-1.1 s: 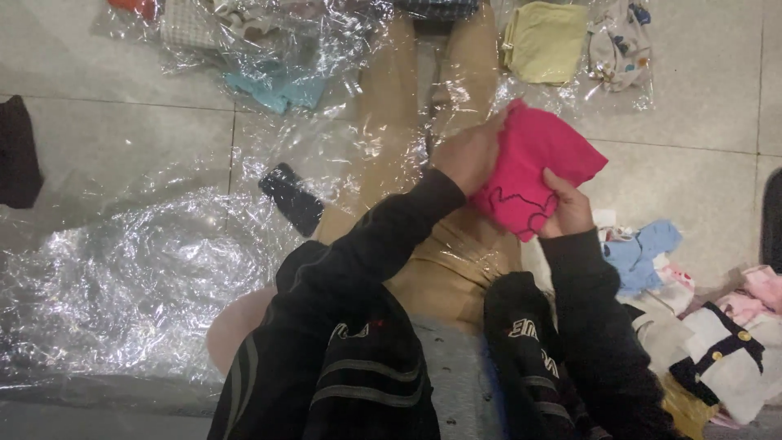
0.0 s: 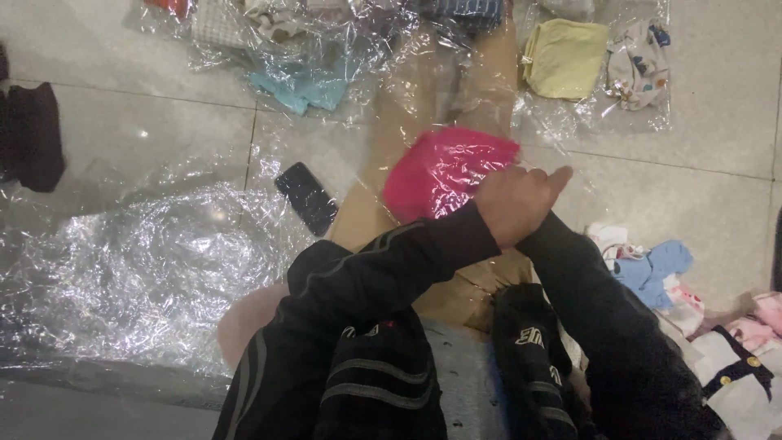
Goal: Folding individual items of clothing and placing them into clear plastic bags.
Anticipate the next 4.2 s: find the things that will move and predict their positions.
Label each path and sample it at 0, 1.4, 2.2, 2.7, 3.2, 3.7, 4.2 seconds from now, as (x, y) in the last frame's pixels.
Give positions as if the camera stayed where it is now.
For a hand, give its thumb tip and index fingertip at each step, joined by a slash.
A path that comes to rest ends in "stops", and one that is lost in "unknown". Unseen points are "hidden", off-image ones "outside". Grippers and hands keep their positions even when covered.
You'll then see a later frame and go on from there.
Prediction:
folded bright pink garment: (450, 171) (444, 92) (436, 145) (433, 140) (428, 138) (434, 135) (428, 139)
clear plastic bag: (442, 161) (447, 103) (448, 150) (444, 146) (441, 143) (440, 140) (435, 146)
left hand: (552, 185)/(555, 174) (362, 111)/(382, 86) (361, 163)/(372, 177) (361, 155)/(361, 181) (369, 152)/(355, 152) (435, 136)/(424, 103) (390, 119)/(366, 113)
right hand: (510, 153)/(510, 140) (565, 87)/(569, 81) (539, 185)/(540, 196) (524, 182)/(530, 187) (453, 138)/(461, 105) (452, 138)/(463, 108) (488, 127)/(521, 107)

